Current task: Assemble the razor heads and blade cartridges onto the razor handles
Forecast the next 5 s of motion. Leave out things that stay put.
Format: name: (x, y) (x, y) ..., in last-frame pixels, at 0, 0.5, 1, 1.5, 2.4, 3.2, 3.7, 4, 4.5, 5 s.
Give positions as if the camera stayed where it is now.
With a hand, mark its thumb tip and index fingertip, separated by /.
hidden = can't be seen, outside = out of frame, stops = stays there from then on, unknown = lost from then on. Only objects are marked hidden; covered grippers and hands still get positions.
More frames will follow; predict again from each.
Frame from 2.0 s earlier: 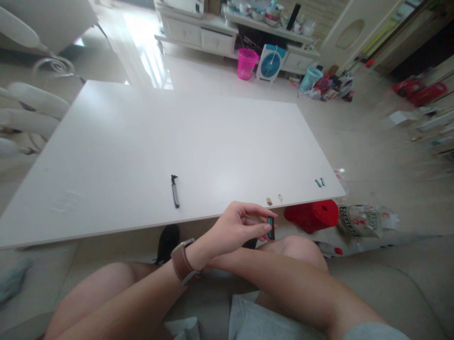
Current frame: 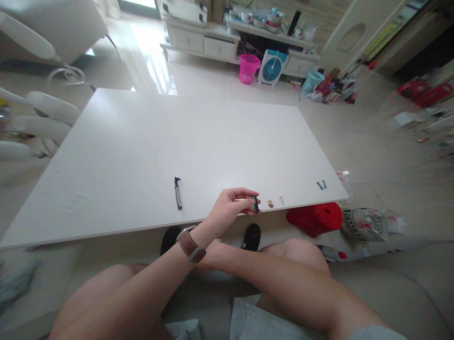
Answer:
green and black razor cartridge: (255, 204) (200, 167) (177, 154) (190, 158) (203, 160) (207, 165) (198, 169) (200, 166) (206, 167) (210, 167)
white razor handle: hidden (184, 255) (212, 182) (198, 182) (204, 202) stops
left hand: (258, 203)/(260, 197) (201, 166)/(198, 162) (173, 154)/(169, 152) (187, 159)/(184, 158) (203, 160)/(202, 159) (207, 161)/(206, 165) (201, 163)/(198, 167) (202, 165)/(199, 164) (207, 166)/(207, 166) (209, 169)/(210, 167)

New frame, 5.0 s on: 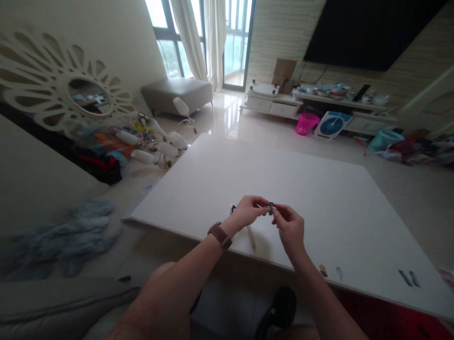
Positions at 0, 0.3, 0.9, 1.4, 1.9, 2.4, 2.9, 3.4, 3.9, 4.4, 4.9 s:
green and black razor cartridge: (271, 208) (270, 208) (268, 207) (270, 208) (268, 207) (273, 211) (270, 209) (354, 199) (406, 291) (394, 271) (393, 274)
left hand: (270, 209)/(270, 207) (269, 209)/(270, 206) (268, 208)/(269, 207) (269, 209)/(270, 207) (270, 208)/(270, 206) (275, 214)/(272, 211) (274, 212)/(268, 209) (276, 215)/(277, 216) (283, 232)/(283, 231) (280, 214)/(277, 216) (274, 204)/(273, 211)
right hand: (270, 207)/(270, 205) (270, 207)/(268, 205) (269, 208)/(268, 206) (269, 210)/(269, 208) (269, 208)/(270, 206) (271, 217)/(270, 211) (267, 212)/(266, 208) (345, 204)/(344, 199) (402, 292)/(404, 292) (391, 268)/(393, 268) (283, 200)/(280, 199)

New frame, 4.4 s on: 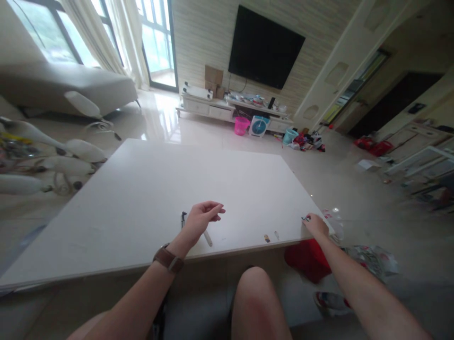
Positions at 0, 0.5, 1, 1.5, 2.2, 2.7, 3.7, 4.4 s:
left hand: (225, 205)/(224, 208) (216, 197)/(217, 204) (209, 200)/(207, 209) (220, 228)/(216, 237) (223, 216)/(217, 227) (221, 216)/(216, 225) (221, 206)/(215, 219) (220, 208)/(219, 219)
right hand: (303, 218)/(304, 217) (222, 191)/(220, 191) (206, 201)/(208, 198) (216, 225)/(221, 223) (221, 218)/(225, 216) (218, 216)/(223, 217) (219, 202)/(218, 204) (219, 207)/(218, 207)

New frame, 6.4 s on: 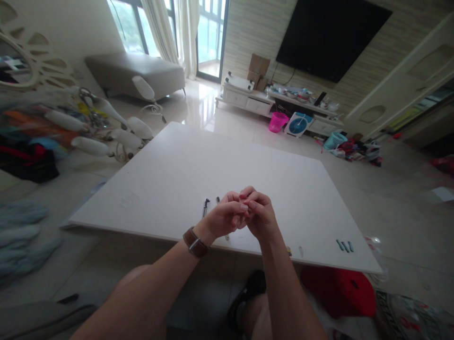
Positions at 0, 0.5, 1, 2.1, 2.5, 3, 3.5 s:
left hand: (247, 208)/(238, 218) (230, 193)/(219, 211) (225, 185)/(216, 211) (235, 202)/(220, 216) (239, 201)/(221, 218) (236, 205)/(216, 222) (234, 202)/(216, 218)
right hand: (247, 203)/(248, 207) (284, 193)/(271, 210) (293, 193)/(273, 217) (248, 202)/(248, 197) (246, 205)/(245, 199) (268, 192)/(256, 198) (247, 204)/(248, 207)

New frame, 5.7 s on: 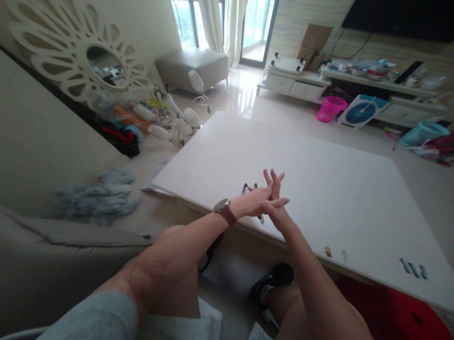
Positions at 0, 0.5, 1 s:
left hand: (283, 202)/(281, 179) (255, 208)/(268, 185) (245, 247)/(262, 229)
right hand: (261, 202)/(274, 170) (231, 204)/(238, 180) (233, 241)/(222, 224)

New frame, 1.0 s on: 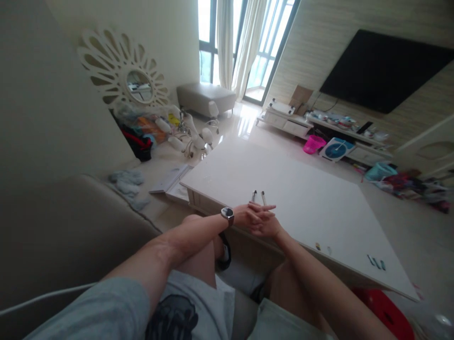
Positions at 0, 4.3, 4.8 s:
right hand: (251, 229)/(245, 214) (282, 305)/(266, 277) (285, 271)/(277, 267)

